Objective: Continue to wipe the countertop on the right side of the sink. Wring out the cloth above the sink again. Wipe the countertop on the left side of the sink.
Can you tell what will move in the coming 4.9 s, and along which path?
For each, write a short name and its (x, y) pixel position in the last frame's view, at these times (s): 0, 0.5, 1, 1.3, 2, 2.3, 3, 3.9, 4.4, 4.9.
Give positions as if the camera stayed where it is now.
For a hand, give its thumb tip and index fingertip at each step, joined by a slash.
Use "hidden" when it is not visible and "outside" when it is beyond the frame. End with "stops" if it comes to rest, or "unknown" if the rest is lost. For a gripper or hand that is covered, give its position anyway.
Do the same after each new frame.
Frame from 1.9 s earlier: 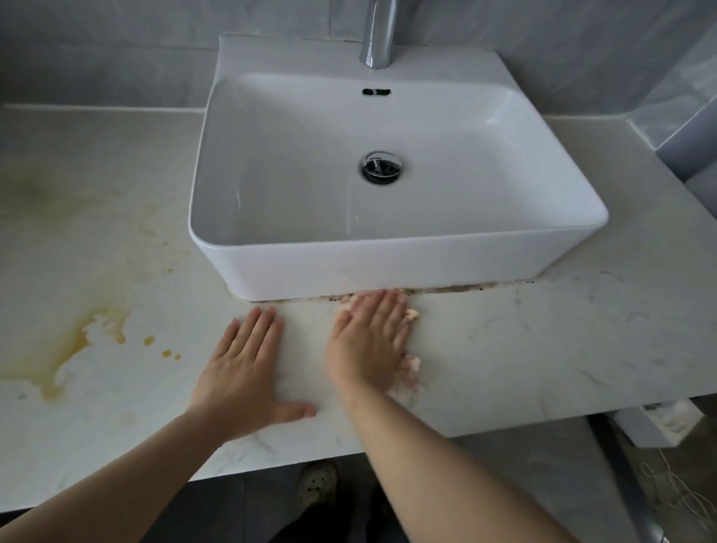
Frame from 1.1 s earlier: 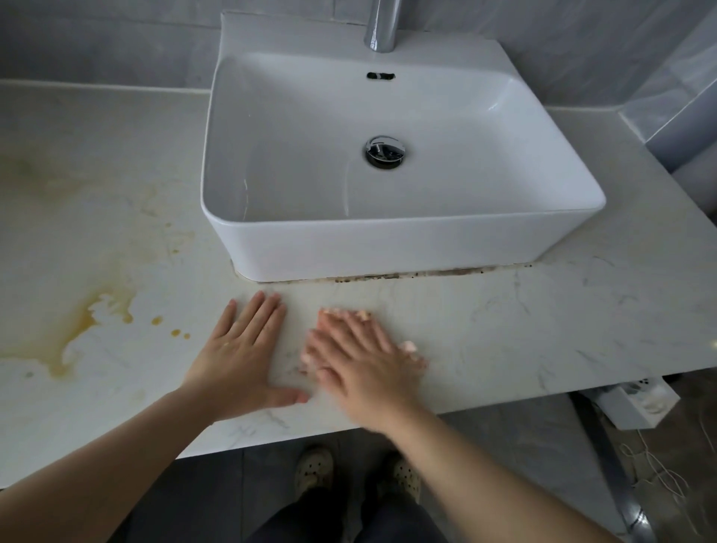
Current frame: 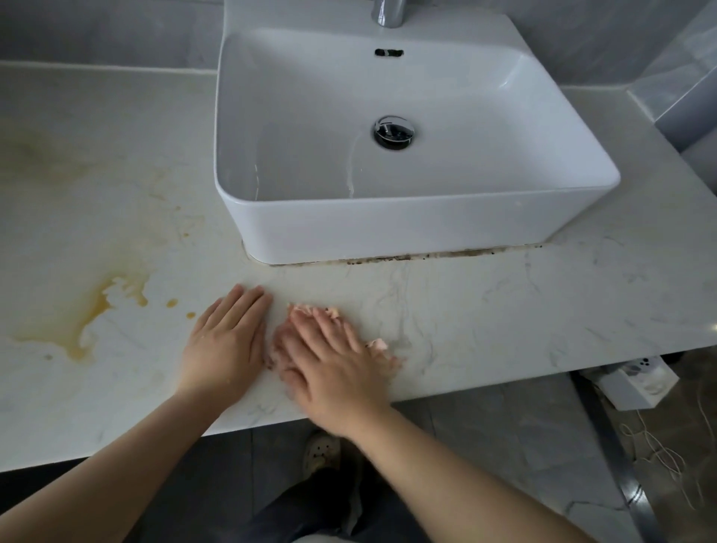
pink dotted cloth: (333, 346) (336, 335) (376, 312) (381, 271) (388, 163) (394, 164) (420, 253) (446, 304) (516, 302) (520, 302)
left hand: (261, 320)/(260, 301) (263, 323)/(265, 303) (354, 332)/(355, 298) (377, 264)/(364, 280) (381, 123)/(396, 122) (378, 96)/(387, 125) (394, 237)/(381, 219) (296, 309)/(289, 288) (290, 312)/(286, 285) (290, 317)/(284, 287)
right hand: (296, 358)/(296, 325) (290, 351)/(291, 320) (372, 348)/(373, 314) (379, 268)/(383, 252) (393, 102)/(386, 131) (390, 121)/(395, 134) (421, 230)/(451, 241) (395, 274)/(432, 246) (466, 270)/(505, 259) (473, 274)/(491, 247)

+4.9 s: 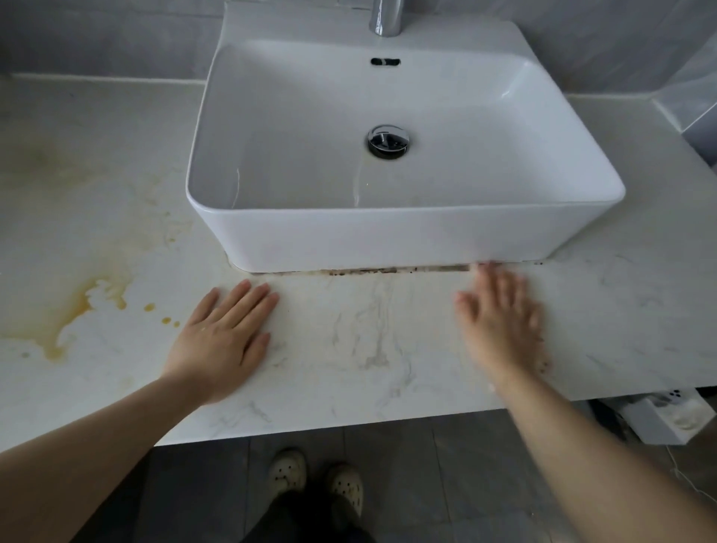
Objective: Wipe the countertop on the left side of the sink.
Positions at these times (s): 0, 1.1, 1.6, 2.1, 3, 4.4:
pink dotted cloth: (512, 322) (253, 362) (286, 341) (307, 342) (261, 343) (97, 392)
left hand: (265, 326)/(265, 296) (136, 394)/(158, 293) (135, 395)/(163, 294) (128, 399)/(163, 294) (138, 413)/(160, 293) outside
right hand: (461, 291)/(484, 262) (195, 341)/(245, 296) (229, 331)/(257, 291) (273, 318)/(297, 287) (201, 352)/(211, 315) (24, 400)/(66, 347)

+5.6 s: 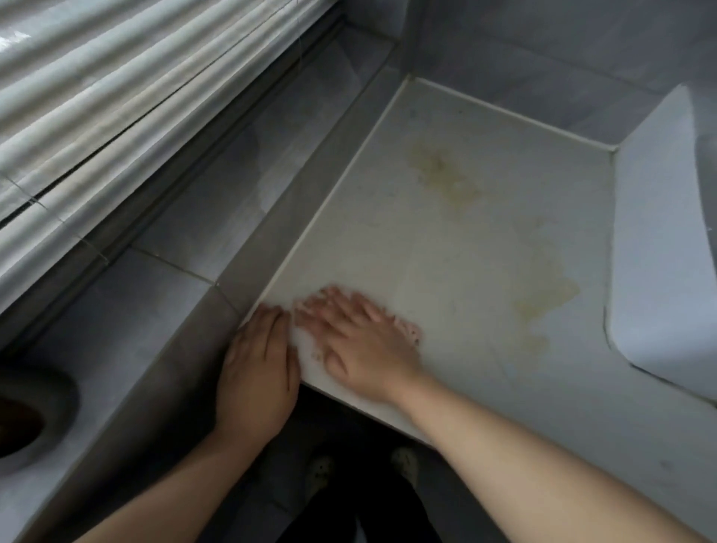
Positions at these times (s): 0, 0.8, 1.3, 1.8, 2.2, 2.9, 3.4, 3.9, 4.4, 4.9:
pink dotted cloth: (358, 327) (513, 344) (551, 316) (510, 221) (561, 227) (539, 187) (414, 162) (423, 205) (424, 242) (405, 250)
left hand: (288, 347)/(280, 321) (394, 314)/(357, 276) (394, 269)/(361, 220) (386, 259)/(349, 233) (385, 261)/(349, 234) (384, 270)/(348, 229) (382, 273)/(348, 228) (384, 271)/(346, 229) (384, 271)/(347, 228) (356, 256)/(346, 229)
right hand: (321, 349)/(304, 310) (477, 359)/(457, 319) (523, 294)/(538, 272) (461, 205)/(476, 182) (523, 192)/(562, 185) (499, 160)/(525, 149) (385, 168)/(370, 149) (407, 206)/(376, 195) (409, 222)/(393, 197) (393, 237)/(372, 222)

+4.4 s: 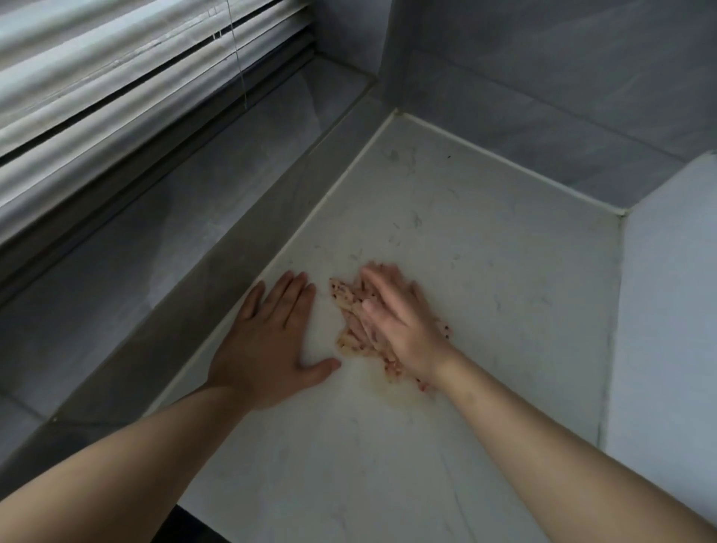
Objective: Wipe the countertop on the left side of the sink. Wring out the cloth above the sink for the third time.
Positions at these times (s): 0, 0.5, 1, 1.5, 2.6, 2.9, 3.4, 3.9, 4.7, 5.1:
pink dotted cloth: (381, 330) (360, 334) (406, 379) (441, 377) (451, 351) (441, 376) (493, 410) (553, 419) outside outside
left hand: (333, 357)/(299, 294) (300, 336)/(298, 296) (296, 328)/(299, 293) (307, 332)/(298, 295) (320, 332)/(300, 292) (320, 330)/(307, 297) (396, 407)/(387, 337) (559, 379)/(559, 382) outside outside
right hand: (362, 308)/(351, 268) (342, 323)/(328, 290) (420, 359)/(420, 328) (420, 427)/(398, 397) (423, 368)/(422, 341) (412, 403)/(406, 364) (464, 429)/(479, 376) (537, 402)/(559, 382) outside outside

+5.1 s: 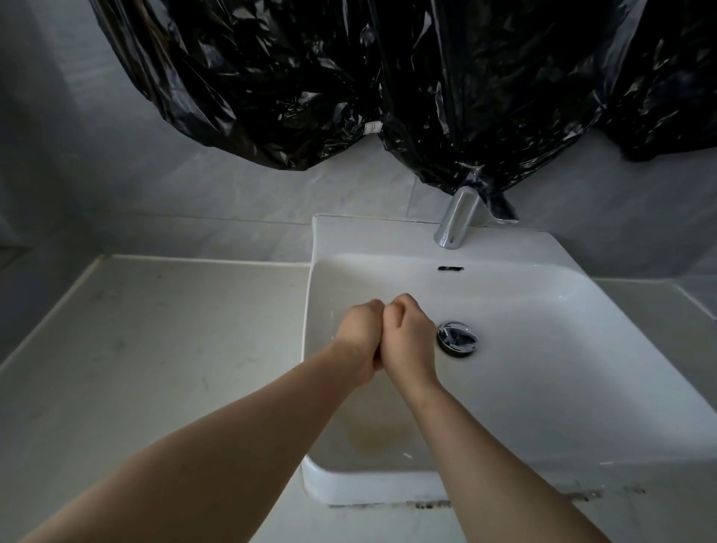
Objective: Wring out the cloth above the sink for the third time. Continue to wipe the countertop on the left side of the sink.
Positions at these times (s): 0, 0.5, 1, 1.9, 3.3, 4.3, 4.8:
pink dotted cloth: (379, 354) (249, 340) (162, 455) (286, 337) (137, 278) (87, 320) (200, 289)
left hand: (381, 315)/(386, 320) (244, 318)/(246, 290) (112, 434)/(124, 392) (63, 407)/(56, 380) (61, 409)/(55, 375) (62, 409)/(40, 383) (60, 410)/(38, 382)
right hand: (393, 307)/(392, 322) (253, 309)/(265, 319) (166, 446)/(167, 431) (256, 319)/(283, 302) (102, 284)/(110, 270) (45, 339)/(36, 321) (186, 292)/(194, 276)

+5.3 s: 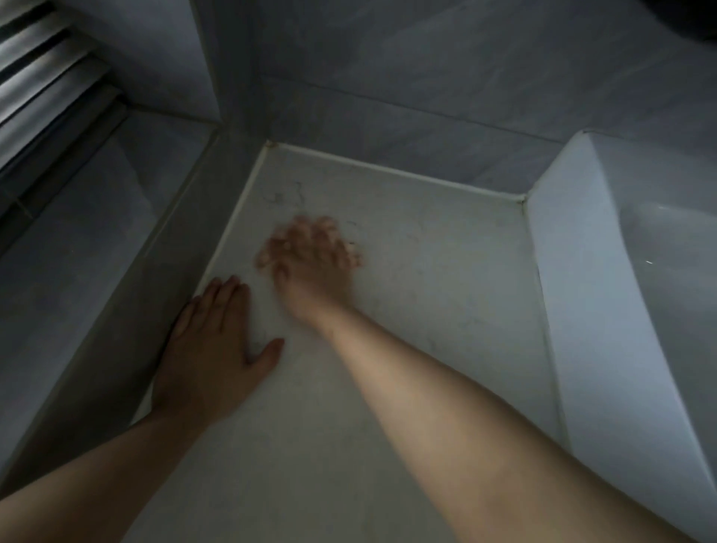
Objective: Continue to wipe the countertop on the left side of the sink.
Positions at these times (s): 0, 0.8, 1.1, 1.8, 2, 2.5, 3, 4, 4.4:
pink dotted cloth: (310, 250) (292, 302) (308, 240) (395, 287) (505, 309) (448, 310) (502, 368) (517, 368) (329, 394)
left hand: (275, 339)/(233, 299) (217, 360)/(220, 328) (214, 378)/(215, 346) (241, 373)/(223, 338) (244, 373)/(227, 340) (241, 370)/(224, 336) (242, 371)/(224, 336) (239, 375)/(221, 338) (224, 447)/(199, 401)
right hand: (282, 261)/(271, 237) (247, 324)/(239, 287) (266, 238)/(280, 213) (362, 294)/(365, 268) (465, 302)/(479, 279) (422, 303)/(422, 285) (463, 357)/(460, 324) (468, 344)/(469, 313) (284, 427)/(281, 392)

